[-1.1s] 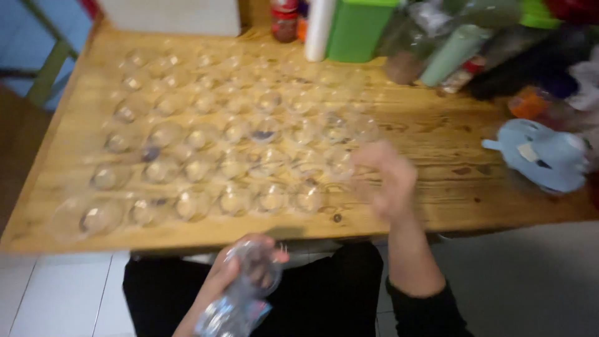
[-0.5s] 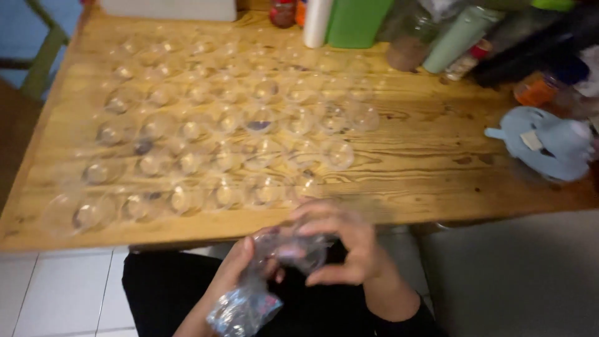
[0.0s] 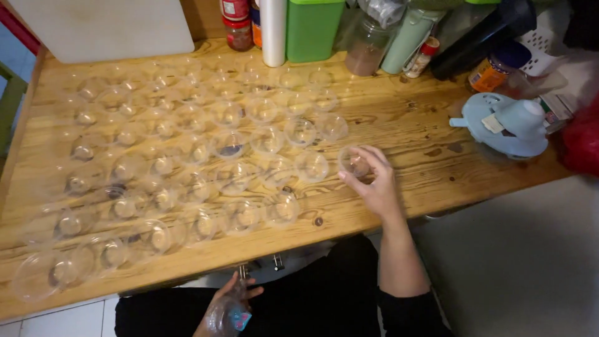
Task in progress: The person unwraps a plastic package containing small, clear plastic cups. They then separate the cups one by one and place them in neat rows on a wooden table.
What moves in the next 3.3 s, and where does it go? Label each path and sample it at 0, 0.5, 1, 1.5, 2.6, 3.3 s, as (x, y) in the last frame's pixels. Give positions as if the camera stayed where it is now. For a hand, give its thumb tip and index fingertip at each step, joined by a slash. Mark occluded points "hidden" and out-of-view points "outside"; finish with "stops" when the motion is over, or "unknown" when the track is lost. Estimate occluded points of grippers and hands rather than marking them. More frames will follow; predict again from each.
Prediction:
small clear plastic cup: (356, 163) (347, 161) (341, 162) stops
right hand: (341, 173)/(348, 152) (334, 178)/(341, 150) (327, 176)/(334, 149) (329, 172)/(337, 149) (324, 180)/(357, 132) (325, 180)/(355, 133)

